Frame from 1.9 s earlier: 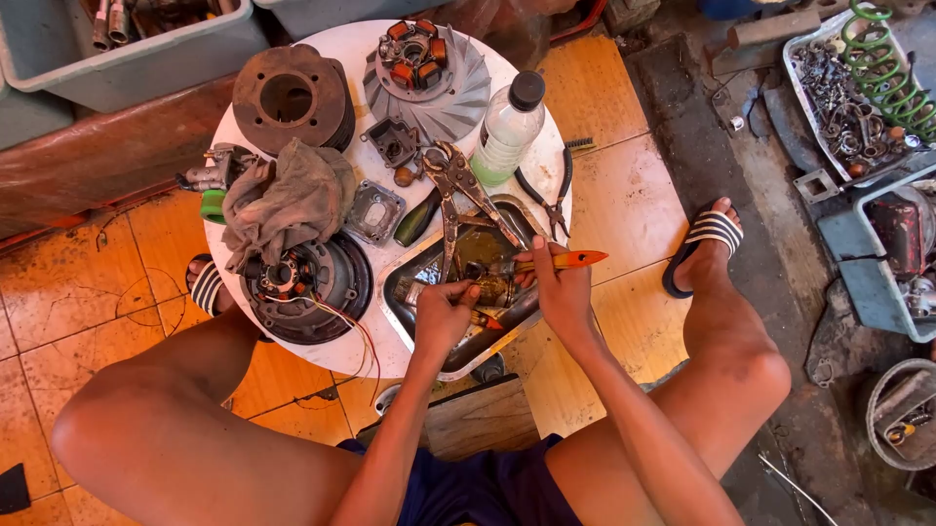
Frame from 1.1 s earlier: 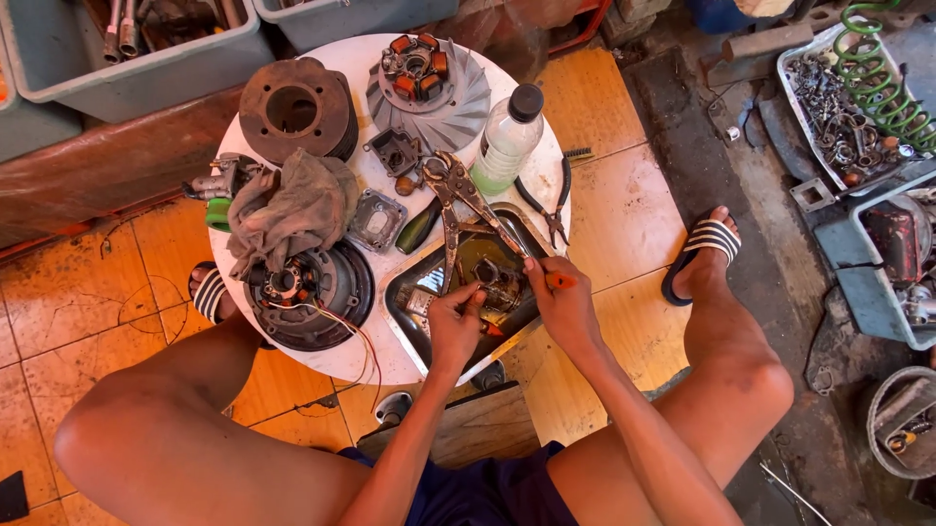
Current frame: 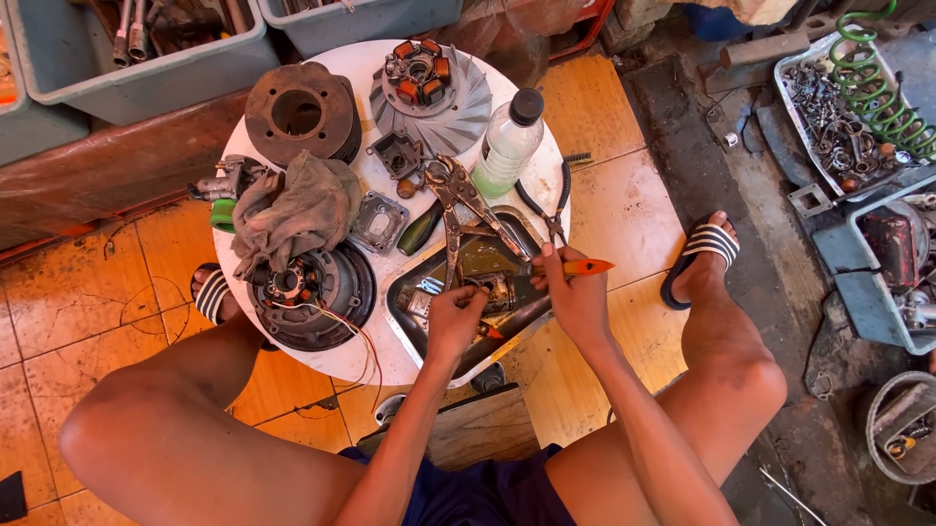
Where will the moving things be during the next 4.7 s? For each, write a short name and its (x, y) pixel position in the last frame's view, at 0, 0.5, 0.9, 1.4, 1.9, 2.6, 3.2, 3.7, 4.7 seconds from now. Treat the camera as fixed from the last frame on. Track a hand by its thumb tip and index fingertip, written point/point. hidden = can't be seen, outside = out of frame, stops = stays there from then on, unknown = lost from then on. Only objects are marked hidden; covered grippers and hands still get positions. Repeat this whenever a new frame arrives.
paintbrush with orange handle: (567, 269) (566, 272) (565, 275) (549, 283) (571, 276) (565, 285) (554, 284) (524, 303) (528, 295)
left hand: (486, 288)/(481, 290) (497, 301)/(500, 301) (501, 308)/(501, 311) (499, 308)/(497, 315) (492, 308)/(489, 286) (508, 317)/(507, 297) (507, 314)/(491, 272) (501, 319)/(491, 274) (505, 326)/(490, 274)
right hand: (545, 248)/(535, 268) (555, 249)/(536, 262) (545, 253)/(531, 270) (526, 275)/(531, 285) (563, 251)/(543, 266) (551, 258)/(534, 275) (529, 270)/(531, 280) (494, 293)/(496, 297) (500, 287)/(500, 293)

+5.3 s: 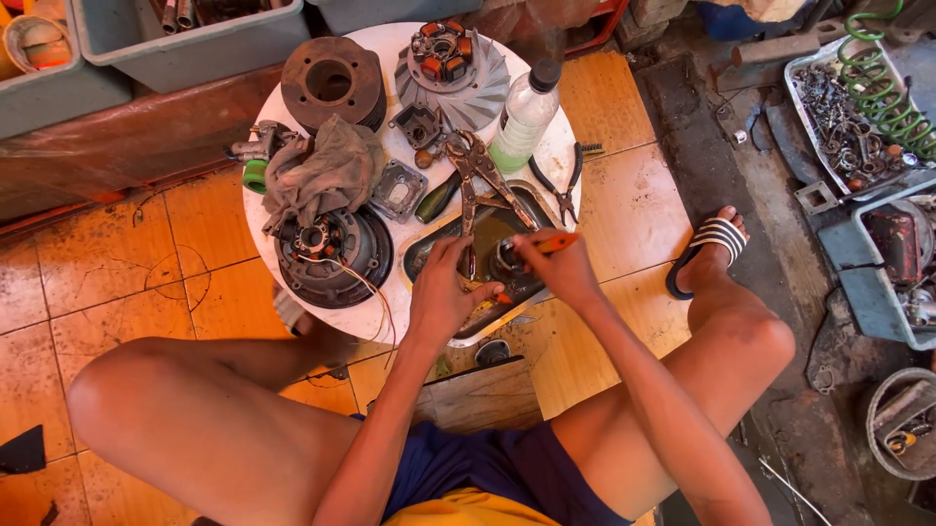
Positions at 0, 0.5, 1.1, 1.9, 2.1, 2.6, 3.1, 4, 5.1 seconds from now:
paintbrush with orange handle: (543, 247) (564, 234) (576, 239) (631, 218) (612, 223) (560, 255) (551, 268) (533, 263) (527, 258)
metal engine piston: (507, 259) (523, 252) (534, 251) (531, 249) (525, 250) (504, 248) (499, 245) (484, 244) (485, 225)
left hand: (503, 286)/(469, 239) (512, 290)/(491, 232) (535, 282)/(533, 226) (529, 277)/(526, 222) (532, 271)/(523, 216) (524, 263)/(506, 219) (527, 253)/(494, 223) (519, 252)/(482, 221) (505, 241)/(475, 200)
right hand: (512, 242)/(519, 255) (541, 223)/(536, 240) (554, 226)/(548, 241) (618, 185)/(599, 213) (594, 193)/(581, 219) (521, 252)/(522, 248) (534, 254)/(511, 260) (510, 254)/(502, 268) (513, 240)/(503, 246)

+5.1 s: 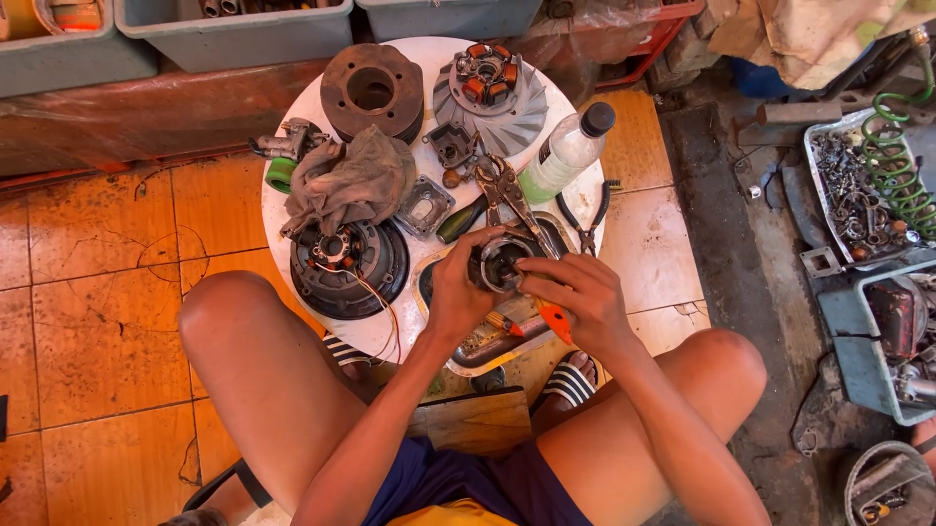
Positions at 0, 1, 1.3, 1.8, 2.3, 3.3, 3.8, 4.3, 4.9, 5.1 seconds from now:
paintbrush with orange handle: (544, 304) (550, 280) (546, 286) (556, 275) (574, 266) (552, 286) (563, 266) (567, 250) (575, 266) (558, 260)
metal engine piston: (503, 263) (506, 271) (506, 270) (510, 273) (510, 272) (512, 277) stops
left hand: (520, 281)/(496, 238) (510, 298)/(499, 248) (508, 295)/(498, 254) (513, 300)/(504, 258) (519, 298)/(499, 255) (520, 307)/(506, 261) (512, 306)/(503, 260) (516, 307)/(506, 254) (522, 311)/(505, 256) (518, 315)/(504, 258)
right hand: (532, 284)/(520, 288) (525, 276)/(522, 274) (530, 270)/(522, 273) (529, 269)/(533, 265) (541, 267)/(547, 262) (529, 279)/(535, 272) (542, 268)/(550, 262) (547, 253)/(551, 247) (546, 267)/(549, 262) (541, 269)/(543, 264)

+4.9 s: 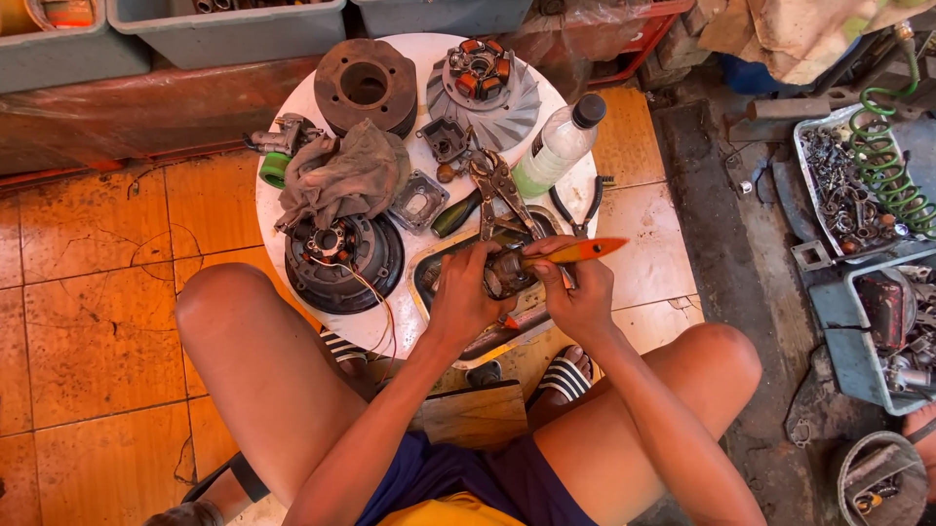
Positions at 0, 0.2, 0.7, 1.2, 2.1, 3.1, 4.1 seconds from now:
paintbrush with orange handle: (567, 254) (551, 249) (548, 252) (565, 258) (558, 265) (579, 252) (594, 250)
metal engine piston: (507, 272) (508, 274) (511, 280) (499, 268) (510, 279) (504, 256) (506, 245)
left hand: (516, 302)/(499, 247) (512, 307)/(498, 250) (516, 310)/(500, 255) (522, 296)/(494, 247) (530, 305)/(503, 261) (539, 271)/(500, 254) (485, 243)/(492, 279)
right hand: (539, 256)/(542, 251) (534, 258)/(536, 253) (529, 260)/(529, 253) (541, 265)/(541, 259) (530, 257)/(533, 253) (551, 250)/(554, 248) (569, 243)/(573, 241)

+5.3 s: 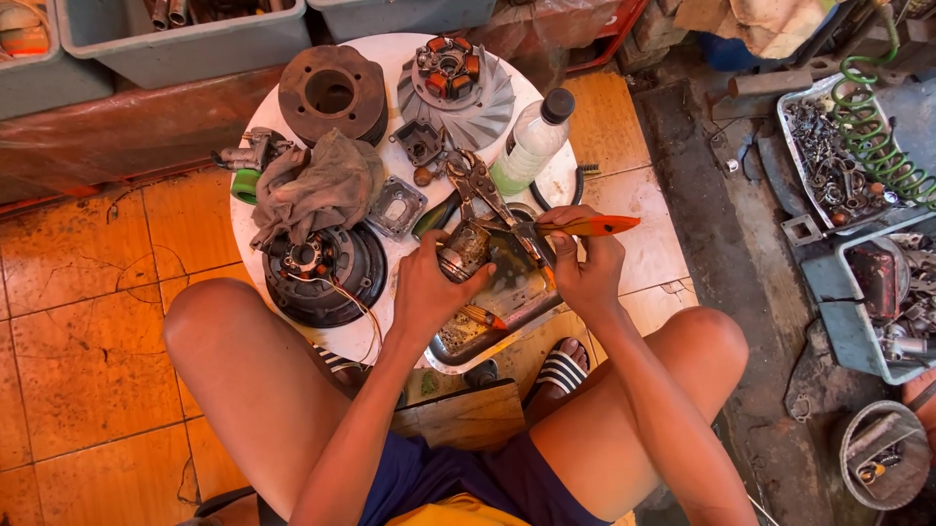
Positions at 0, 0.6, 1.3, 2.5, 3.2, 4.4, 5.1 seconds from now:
paintbrush with orange handle: (576, 228) (555, 227) (524, 251) (561, 251) (554, 260) (557, 247) (553, 245)
metal engine piston: (464, 251) (475, 258) (477, 261) (492, 271) (493, 272) (471, 255) (481, 269)
left hand: (495, 273)/(447, 241) (486, 282)/(461, 235) (486, 291)/(470, 239) (510, 296)/(489, 246) (509, 304)/(492, 250) (496, 270)/(462, 220) (497, 292)/(479, 243)
right hand: (558, 226)/(559, 224) (541, 227)/(541, 224) (513, 260)/(510, 253) (555, 228)/(537, 249) (541, 241)/(529, 263) (561, 224)/(538, 243) (555, 223)/(537, 245)

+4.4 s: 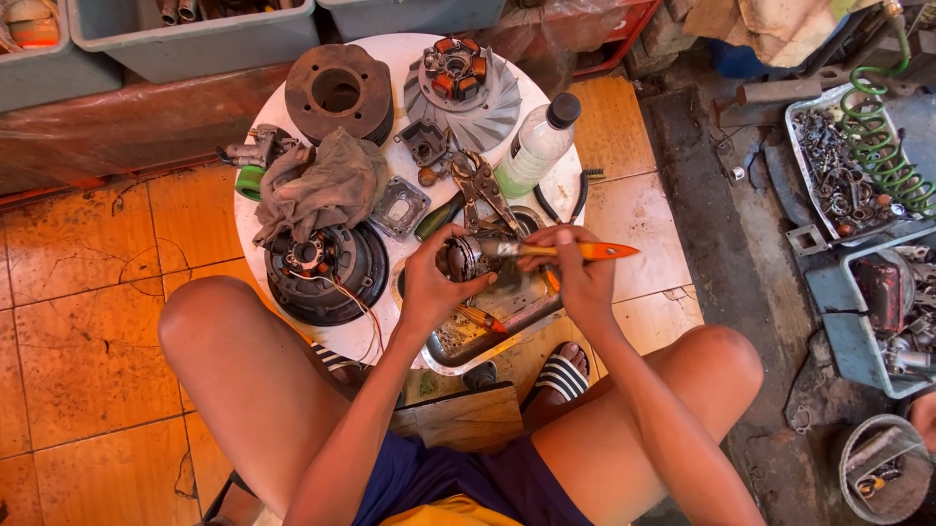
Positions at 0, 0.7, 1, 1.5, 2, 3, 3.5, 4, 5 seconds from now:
paintbrush with orange handle: (559, 251) (555, 249) (555, 257) (551, 255) (558, 250) (551, 253) (554, 260) (548, 278) (542, 309)
left hand: (497, 273)/(465, 222) (498, 295)/(481, 245) (501, 279)/(470, 242) (497, 274)/(465, 240) (500, 278)/(470, 242) (504, 272)/(481, 249) (476, 244)/(461, 249) (449, 237)/(439, 246) (462, 244)/(457, 276)
right hand: (563, 228)/(540, 248) (558, 228)/(539, 249) (556, 234)/(536, 256) (554, 232)/(534, 255) (560, 227)/(542, 248) (551, 230)/(533, 251) (548, 240)/(533, 261) (526, 263)/(525, 290) (519, 296)/(507, 296)

